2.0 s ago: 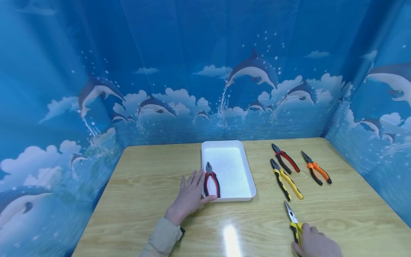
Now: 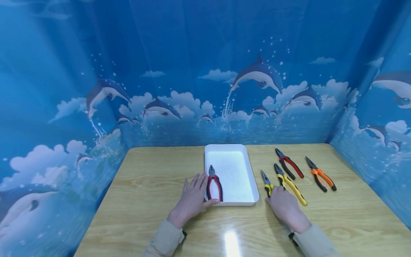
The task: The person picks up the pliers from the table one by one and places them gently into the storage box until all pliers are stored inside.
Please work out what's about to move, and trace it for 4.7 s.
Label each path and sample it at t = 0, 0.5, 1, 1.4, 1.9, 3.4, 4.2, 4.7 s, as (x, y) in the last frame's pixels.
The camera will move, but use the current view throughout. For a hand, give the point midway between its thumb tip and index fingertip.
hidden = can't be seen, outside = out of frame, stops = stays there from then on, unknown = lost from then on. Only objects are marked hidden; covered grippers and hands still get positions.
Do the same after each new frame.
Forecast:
yellow and black needle-nose pliers: (269, 188) (266, 181) (265, 180) (266, 173) (261, 171) (233, 183) (228, 182) (226, 182)
right hand: (271, 199) (269, 191) (268, 187) (268, 179) (263, 178) (235, 191) (228, 189) (226, 183)

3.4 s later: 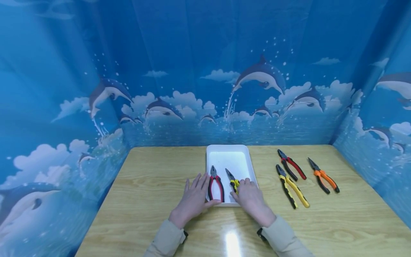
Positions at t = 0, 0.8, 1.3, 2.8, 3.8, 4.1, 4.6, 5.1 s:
yellow and black needle-nose pliers: (235, 184) (230, 183) stops
yellow and black combination pliers: (288, 182) (288, 182) (288, 182) (288, 182) (287, 181) (286, 182) (281, 177) (274, 169)
right hand: (236, 192) (230, 189) (228, 184) (286, 175) (289, 190) (288, 189) (283, 183) (276, 177)

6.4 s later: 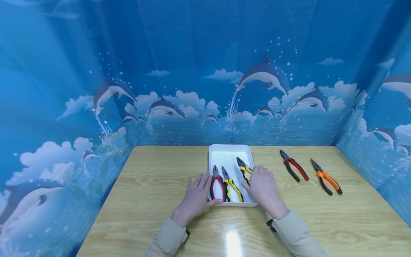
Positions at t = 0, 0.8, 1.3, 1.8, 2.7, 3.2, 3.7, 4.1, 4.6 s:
yellow and black combination pliers: (247, 172) (239, 179) stops
right hand: (249, 178) (241, 188) (241, 190) (238, 178) (257, 163) (279, 155) (292, 166) (292, 170) (292, 170)

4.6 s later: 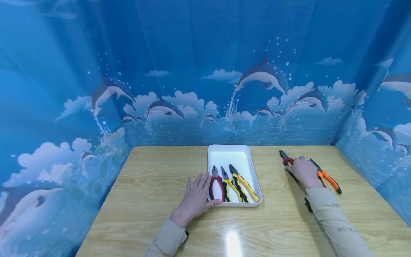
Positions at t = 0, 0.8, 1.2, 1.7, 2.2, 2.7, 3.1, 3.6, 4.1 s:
red and black pliers: (290, 161) (283, 164) (280, 167) (276, 169) (272, 173) (271, 176) (272, 176) (272, 174) (270, 166)
right hand: (291, 170) (285, 174) (282, 175) (278, 178) (275, 181) (274, 185) (273, 185) (273, 181) (271, 176)

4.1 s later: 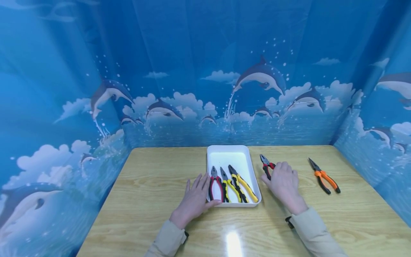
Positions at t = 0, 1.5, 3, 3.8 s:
red and black pliers: (269, 166) (243, 176) (244, 173) (241, 165)
right hand: (270, 176) (243, 184) (244, 192) (243, 180)

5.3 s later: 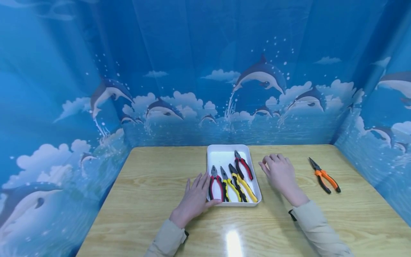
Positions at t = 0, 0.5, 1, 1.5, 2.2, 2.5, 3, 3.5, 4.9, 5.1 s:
orange and black needle-nose pliers: (320, 173) (320, 173) (320, 173) (321, 174) (315, 174) (312, 175) (304, 175) (298, 174) (284, 176) (281, 177)
right hand: (262, 164) (296, 161) (324, 176) (323, 183) (316, 184) (313, 184) (306, 183) (300, 183) (285, 185) (282, 186)

